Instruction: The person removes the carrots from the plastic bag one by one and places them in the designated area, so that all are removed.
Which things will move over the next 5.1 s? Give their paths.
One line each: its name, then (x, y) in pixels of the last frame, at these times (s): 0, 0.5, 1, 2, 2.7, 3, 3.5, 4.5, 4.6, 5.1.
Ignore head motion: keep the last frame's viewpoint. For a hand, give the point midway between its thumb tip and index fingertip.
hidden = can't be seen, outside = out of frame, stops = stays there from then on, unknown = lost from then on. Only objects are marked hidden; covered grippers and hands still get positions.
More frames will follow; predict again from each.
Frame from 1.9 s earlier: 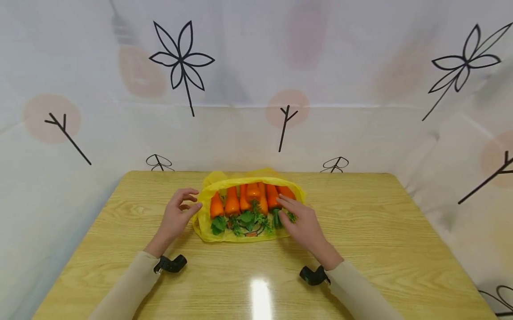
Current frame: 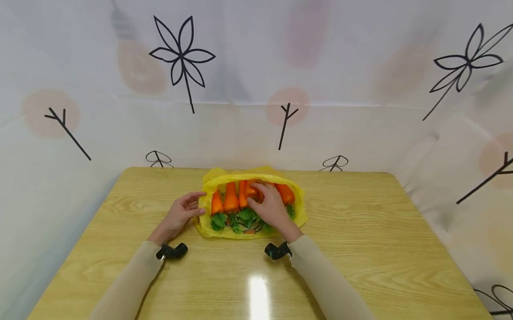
orange carrot with a thin leafy sprig: (251, 189) (250, 189) (252, 190) (252, 194) (279, 200) (294, 206) (324, 198) (317, 202) (316, 202) (313, 204)
right hand: (255, 192) (254, 192) (254, 194) (264, 200) (298, 209) (317, 215) (348, 208) (331, 211) (330, 210) (326, 209)

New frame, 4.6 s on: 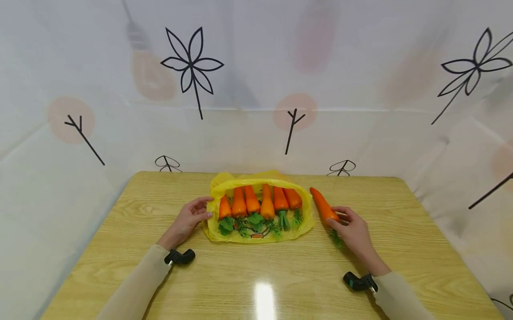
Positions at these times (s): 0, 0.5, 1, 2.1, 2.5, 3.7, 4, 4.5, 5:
orange carrot with thick green stalks: (280, 199) (280, 199) (280, 199) (280, 199) (280, 199) (280, 201) (281, 201) (285, 203) (293, 206)
right hand: (337, 214) (333, 213) (335, 210) (291, 211) (286, 206) (283, 209) (285, 208) (291, 210) (304, 215)

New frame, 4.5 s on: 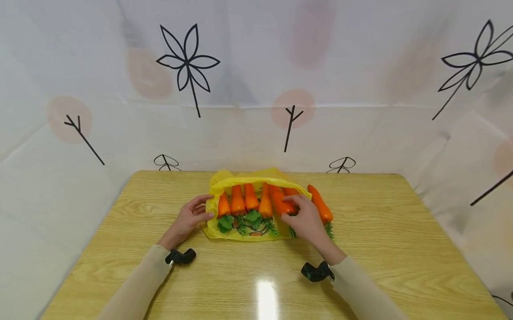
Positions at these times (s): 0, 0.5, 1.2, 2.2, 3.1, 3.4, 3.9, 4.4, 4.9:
orange carrot with thick green stalks: (281, 201) (290, 204) (315, 211) (345, 212) (330, 209) (327, 209) stops
right hand: (290, 208) (303, 213) (335, 219) (366, 217) (348, 211) (347, 211) (350, 209) (346, 208) (331, 211)

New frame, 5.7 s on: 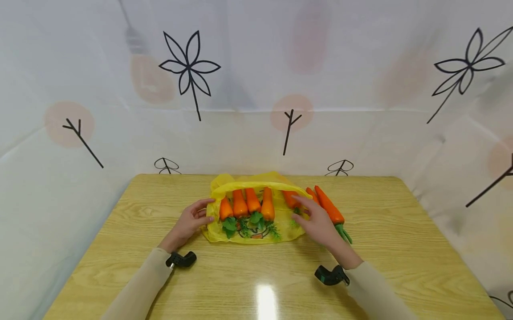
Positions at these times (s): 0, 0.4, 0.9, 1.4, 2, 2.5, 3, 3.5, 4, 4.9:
orange carrot with light green leaves: (291, 199) (289, 200) (282, 205) (280, 204) (279, 203) (286, 204) (303, 204) (321, 212) (339, 214) (354, 206)
right hand: (299, 208) (291, 207) (288, 213) (284, 214) (289, 211) (298, 208) (322, 208) (342, 215) (363, 217) (373, 210)

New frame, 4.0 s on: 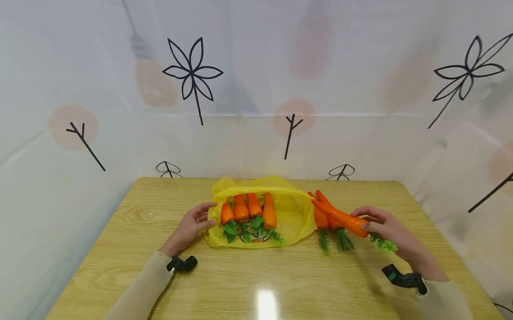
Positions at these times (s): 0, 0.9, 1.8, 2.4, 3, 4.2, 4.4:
orange carrot with light green leaves: (341, 218) (355, 210) (344, 213) stops
right hand: (364, 221) (374, 214) (360, 219) (363, 216) (368, 210) (312, 210) (304, 211)

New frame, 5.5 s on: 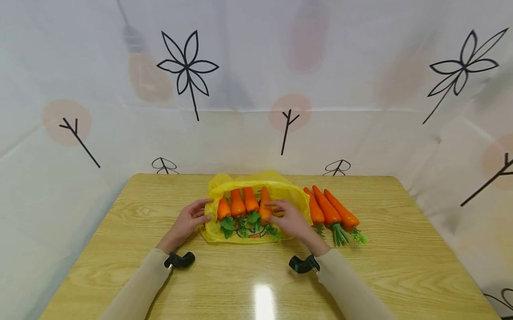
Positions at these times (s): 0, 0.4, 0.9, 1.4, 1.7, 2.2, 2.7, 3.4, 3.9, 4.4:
lighter orange carrot: (265, 204) (265, 204) (265, 204) (265, 204) (265, 204) (269, 203) (274, 206) (281, 208) (296, 215) (316, 218)
right hand: (272, 212) (267, 212) (266, 213) (268, 213) (270, 213) (276, 212) (281, 214) (290, 217) (307, 225) (330, 226)

